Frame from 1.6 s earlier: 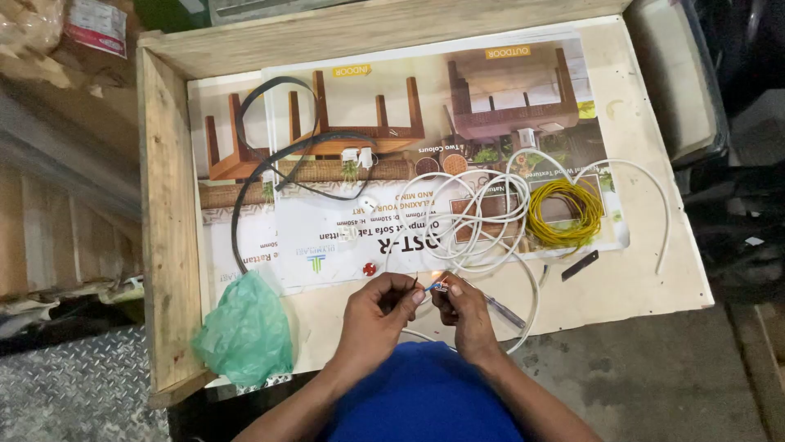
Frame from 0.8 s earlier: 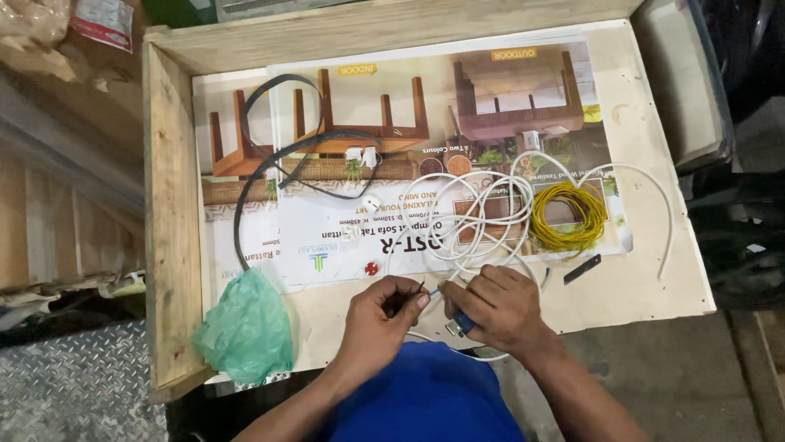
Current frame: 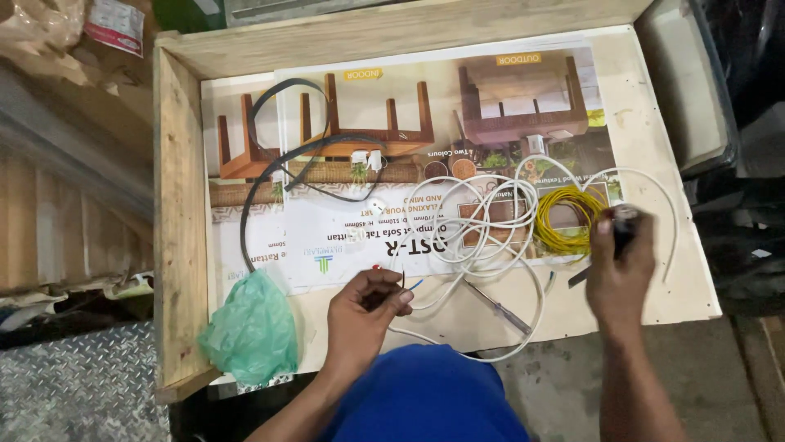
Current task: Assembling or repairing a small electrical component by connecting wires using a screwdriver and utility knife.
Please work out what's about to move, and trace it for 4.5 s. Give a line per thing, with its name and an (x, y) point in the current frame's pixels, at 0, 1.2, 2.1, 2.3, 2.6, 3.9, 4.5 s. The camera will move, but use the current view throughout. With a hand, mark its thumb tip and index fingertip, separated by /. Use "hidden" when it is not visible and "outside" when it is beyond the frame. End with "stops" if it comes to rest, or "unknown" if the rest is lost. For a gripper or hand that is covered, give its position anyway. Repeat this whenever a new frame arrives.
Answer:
blue lighter: (622, 228) (438, 287) (430, 285) stops
left hand: (407, 298)/(401, 281) (408, 278)/(413, 284) (411, 281)/(414, 289) (410, 280)/(412, 285) (411, 280)/(410, 284) (410, 280)/(414, 290) (410, 280)/(414, 291)
right hand: (601, 221)/(608, 215) (444, 278)/(435, 297) (438, 282)/(424, 291) stops

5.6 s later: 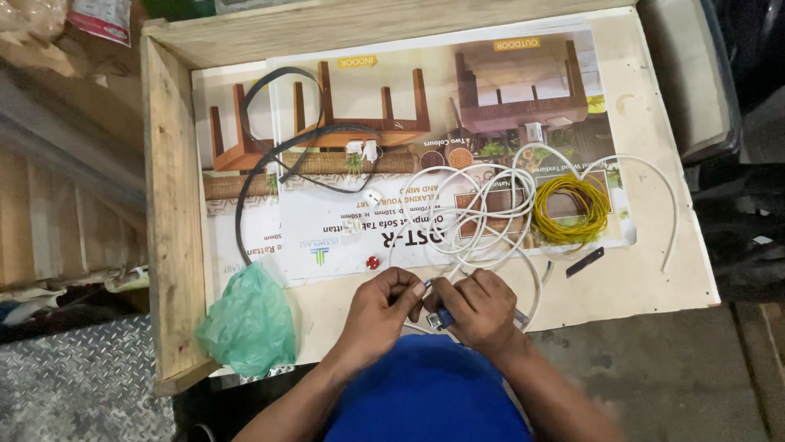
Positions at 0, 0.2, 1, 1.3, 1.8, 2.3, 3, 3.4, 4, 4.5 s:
blue lighter: (443, 318) (464, 300) (464, 302) (459, 300) (512, 227) stops
left hand: (421, 290)/(423, 294) (424, 296)/(426, 297) (411, 284)/(416, 295) (410, 286)/(412, 292) (400, 284)/(403, 285) (410, 306)/(412, 307) (408, 328)/(407, 323) (409, 338)/(407, 332) (404, 320)/(405, 320) (404, 321)/(406, 320)
right hand: (430, 292)/(436, 280) (451, 278)/(458, 266) (438, 282)/(434, 271) (438, 288)/(433, 286) (504, 238)/(519, 210) (419, 303)/(415, 295) (428, 333)/(420, 321) (430, 341)/(425, 337) (424, 320)/(427, 342) (423, 318)/(421, 322)

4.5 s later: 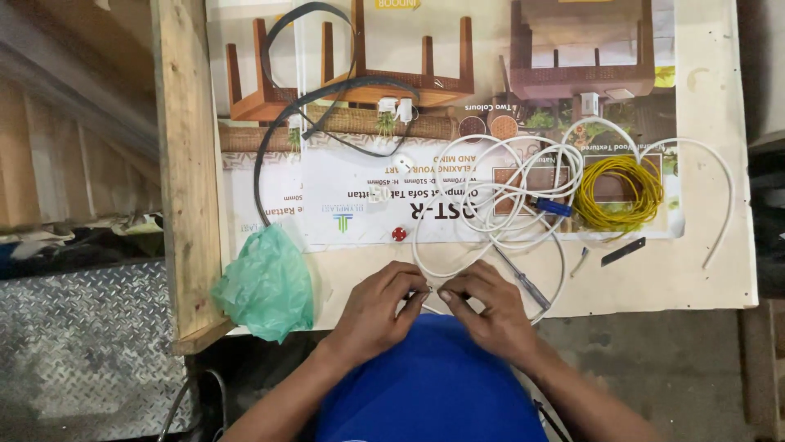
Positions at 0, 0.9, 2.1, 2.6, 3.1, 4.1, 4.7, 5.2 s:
small red plug insert: (399, 235) (399, 235) (399, 235) hidden hidden (419, 252) (425, 261) (430, 273)
left hand: (422, 291)/(426, 291) (424, 298)/(423, 286) (427, 287)/(429, 285) (422, 261)/(422, 258) (440, 237)/(436, 236) (408, 263)/(417, 233) (413, 271)/(421, 241) (417, 279)/(422, 259)
right hand: (443, 289)/(441, 293) (444, 298)/(445, 310) (440, 291)/(444, 300) (419, 283)/(415, 260) (431, 256)/(436, 244) (463, 275)/(469, 258) (449, 290)/(452, 277) (454, 285)/(453, 277)

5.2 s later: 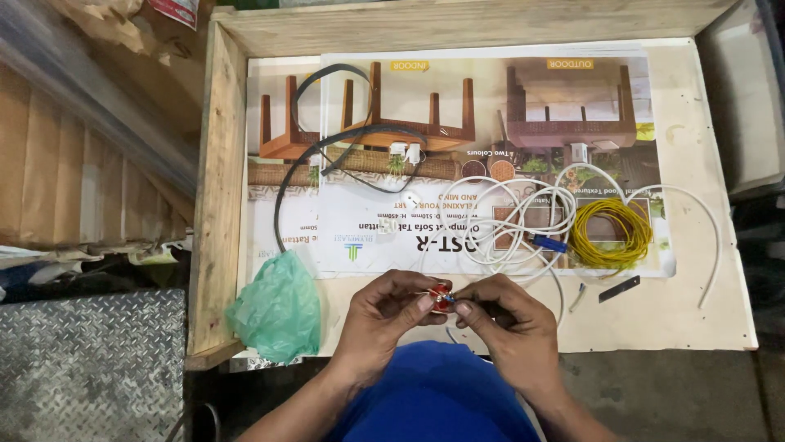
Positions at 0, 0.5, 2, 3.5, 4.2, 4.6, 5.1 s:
left hand: (427, 304)/(432, 285) (432, 304)/(430, 294) (435, 311)/(432, 305) stops
right hand: (461, 312)/(460, 303) (455, 316)/(458, 307) (443, 326)/(450, 317) (448, 325)/(454, 312) (454, 321)/(459, 313) (455, 322)/(456, 311) (452, 325)/(454, 317)

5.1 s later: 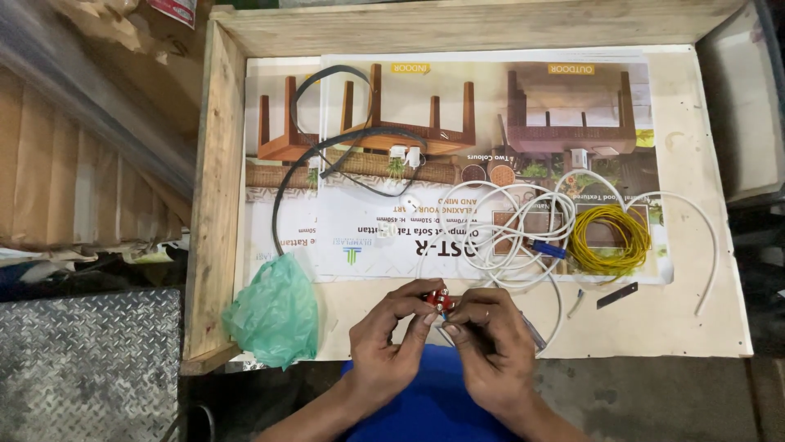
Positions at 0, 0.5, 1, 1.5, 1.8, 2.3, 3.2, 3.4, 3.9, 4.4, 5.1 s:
small red plug insert: (438, 302) (444, 303) (457, 340) (456, 347) (455, 382) (455, 408) (460, 421) (462, 422) (463, 421) (462, 403) (428, 329)
clear-handled tester screwdriver: (532, 329) (532, 329) (532, 329) (532, 329) (532, 329) (532, 329) (532, 329) (532, 329) (532, 329) (532, 329) (515, 315)
left hand: (433, 319)/(432, 310) (434, 321)/(438, 309) (442, 337)/(445, 332) (443, 344)/(448, 333) (440, 374)/(451, 361) (444, 397)/(445, 396) (449, 408)/(451, 405) (448, 429)/(453, 413) (450, 430)/(450, 419) (453, 418)/(451, 401) (427, 346)/(421, 333)
right hand: (450, 327)/(452, 319) (453, 324)/(451, 314) (460, 327)/(454, 316) (465, 337)/(455, 324) (465, 372)/(451, 356) (482, 408)/(462, 394) (475, 413)/(472, 401) (477, 414)/(471, 403) (476, 418)/(471, 404) (477, 400)/(474, 385) (518, 322)/(534, 316)

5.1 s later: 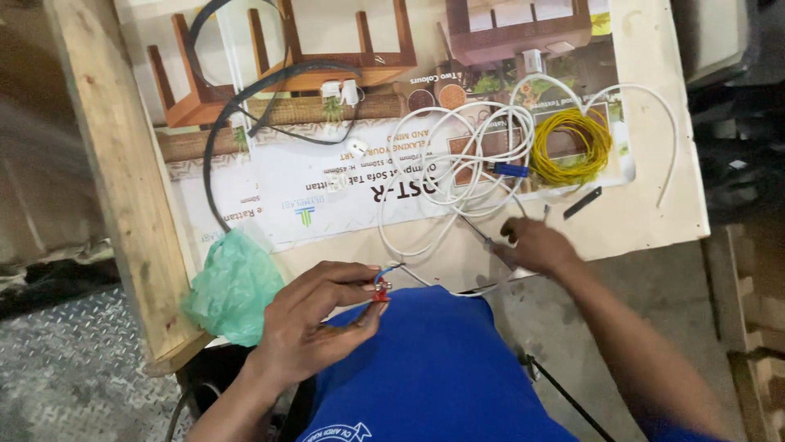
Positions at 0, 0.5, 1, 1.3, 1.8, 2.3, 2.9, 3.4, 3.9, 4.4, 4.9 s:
white electrical cable: (469, 163) (458, 175) (451, 182) (446, 180) (445, 179) (441, 179) (432, 173) stops
small red plug insert: (380, 291) (361, 283) (367, 303) (367, 307) (366, 306) (373, 338) (384, 382) (387, 388) stops
clear-handled tester screwdriver: (488, 242) (498, 235) (464, 306) (452, 307) (442, 305) (447, 326) (453, 362) (462, 366) (456, 378) stops
left hand: (383, 308)/(371, 298) (361, 303)/(348, 291) (366, 330)/(355, 311) (366, 331)/(356, 314) (367, 322)/(357, 306) (369, 358)/(358, 344) (375, 401)/(369, 383) (380, 404)/(375, 390) (383, 406)/(375, 392) stops
right hand: (492, 248)/(509, 238) (533, 251)/(527, 229) (544, 327)/(521, 313) (528, 329)/(506, 316) (536, 326)/(494, 310) (547, 361)/(501, 321) (539, 379)/(506, 348) (544, 374)/(512, 343) (555, 395)/(499, 368) (538, 400)/(504, 371) (542, 402)/(498, 374)

